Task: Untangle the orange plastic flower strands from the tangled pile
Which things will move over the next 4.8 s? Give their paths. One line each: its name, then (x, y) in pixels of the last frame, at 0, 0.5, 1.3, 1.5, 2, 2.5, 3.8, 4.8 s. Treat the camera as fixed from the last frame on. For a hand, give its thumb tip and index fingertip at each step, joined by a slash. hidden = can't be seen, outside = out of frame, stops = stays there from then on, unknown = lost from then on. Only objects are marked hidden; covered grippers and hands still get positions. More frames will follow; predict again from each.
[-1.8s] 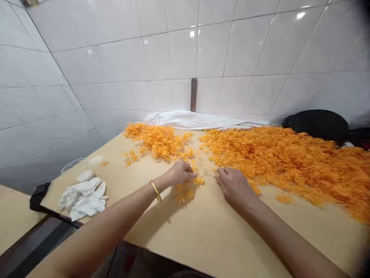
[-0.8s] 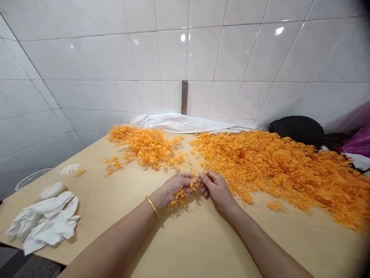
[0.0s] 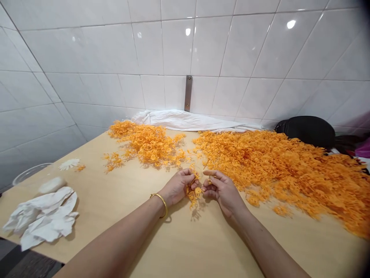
small orange plastic flower sprig: (194, 193) (193, 195) (188, 196) (180, 198) (187, 201) (190, 202) (201, 191) (195, 177)
left hand: (200, 176)/(195, 177) (203, 181)/(200, 182) (206, 180)/(203, 182) (200, 180)/(207, 182) (201, 179)/(209, 195) (205, 182)/(203, 196) (204, 180)/(201, 186) (198, 171)/(195, 180)
right hand: (206, 175)/(205, 172) (197, 179)/(199, 183) (207, 172)/(210, 179) (223, 167)/(228, 172) (204, 175)/(198, 169) (210, 168)/(212, 177) (201, 183)/(202, 184) (219, 168)/(217, 172)

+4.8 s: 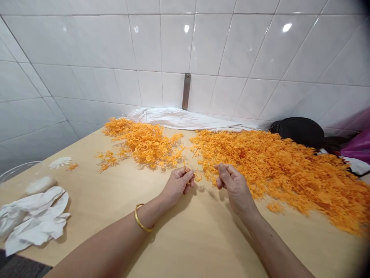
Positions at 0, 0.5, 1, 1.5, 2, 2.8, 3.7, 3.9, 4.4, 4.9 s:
small orange plastic flower sprig: (193, 176) (189, 176) (197, 179) (186, 176) (197, 181) (191, 180) (183, 185) (184, 187) (176, 181) hidden
left hand: (196, 170)/(193, 179) (195, 168)/(191, 177) (194, 168)/(193, 178) (186, 161)/(188, 168) (192, 168)/(200, 166) (183, 166)/(188, 165) (196, 177)/(198, 180) (196, 183)/(198, 186) (176, 155)/(188, 164) (176, 168)/(180, 178)
right hand: (217, 167)/(214, 171) (230, 172)/(229, 184) (196, 180)/(196, 177) (198, 184)/(198, 196) (189, 181)/(187, 177) (194, 184)/(192, 189) (218, 167)/(222, 152) (214, 162)/(211, 154) (211, 175)/(206, 179) (202, 183)/(198, 172)

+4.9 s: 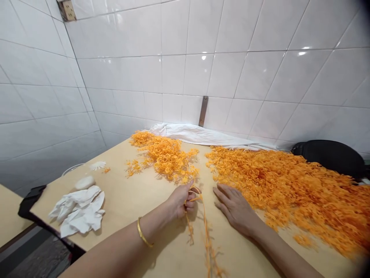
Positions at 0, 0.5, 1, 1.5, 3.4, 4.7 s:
long branched orange plastic stem: (205, 228) (208, 234) (199, 233) (213, 239) outside (225, 257)
left hand: (195, 181)/(198, 191) (198, 195)/(196, 204) (194, 198)/(192, 204) (177, 163)/(177, 159) (202, 205)/(198, 216) (234, 216)/(233, 221)
right hand: (219, 199)/(214, 187) (193, 183)/(198, 191) (185, 183)/(191, 190) (209, 198)/(210, 195) (243, 227)/(238, 220) (225, 201)/(224, 205)

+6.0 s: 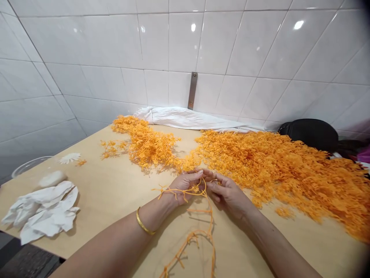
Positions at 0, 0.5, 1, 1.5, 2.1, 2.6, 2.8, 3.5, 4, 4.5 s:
long branched orange plastic stem: (207, 216) (209, 210) (194, 212) (198, 217) (204, 215) (201, 212) (200, 209) (200, 215) (196, 214) (199, 216)
tangled bunch of orange flower strands: (148, 144) (148, 144) (148, 144) (148, 144) (148, 144) (148, 144) (148, 144) (171, 151) stops
orange plastic flower strand: (187, 163) (187, 163) (187, 163) (201, 174) (212, 179) (204, 185) (211, 181) (214, 176) (213, 173) (211, 178)
left hand: (204, 172)/(209, 172) (202, 172)/(206, 174) (203, 171)/(204, 177) (210, 188)/(208, 192) (209, 184)/(209, 181) (206, 186)/(204, 182) (206, 183)/(200, 181) (211, 187)/(203, 188) (207, 184)/(202, 184) (211, 186)/(213, 187)
right hand: (207, 182)/(205, 181) (196, 190)/(199, 198) (219, 193)/(221, 199) (215, 182)/(210, 178) (218, 174)/(217, 180) (211, 182)/(208, 185) (217, 177)/(221, 183) (234, 166)/(230, 166) (234, 167)/(226, 165) (218, 174)/(217, 187)

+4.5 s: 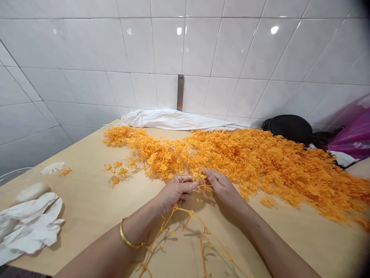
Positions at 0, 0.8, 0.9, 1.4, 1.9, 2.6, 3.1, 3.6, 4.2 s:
long branched orange plastic stem: (188, 214) (195, 219) (196, 219) (197, 223) (197, 226) (188, 215) (192, 220) outside (173, 194)
orange plastic flower strand: (201, 177) (201, 187) (201, 186) (221, 183) (207, 203) (217, 191) (206, 197) (217, 198) (214, 198)
left hand: (199, 184)/(201, 185) (205, 185)/(201, 192) (206, 186)/(203, 193) (207, 194)/(207, 204) (211, 198)/(206, 206) (192, 173)/(192, 180) (200, 179)/(199, 192) (217, 209)/(206, 228) (184, 132)/(188, 146)
right hand: (205, 172)/(205, 185) (199, 181)/(202, 190) (200, 180)/(203, 191) (227, 163)/(224, 158) (200, 188)/(199, 190) (213, 169)/(211, 170) (206, 170)/(206, 180) (225, 159)/(224, 173) (224, 164)/(221, 173)

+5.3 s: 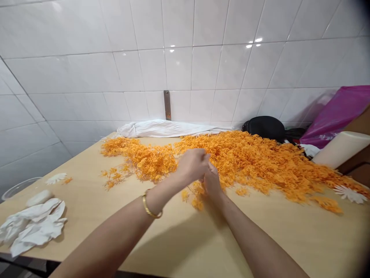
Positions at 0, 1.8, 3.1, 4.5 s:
orange plastic flower strand: hidden (162, 170) (161, 169) (177, 184)
left hand: (219, 159)/(207, 169) (155, 151)/(154, 151) (154, 153)/(153, 155) (180, 172)/(182, 173)

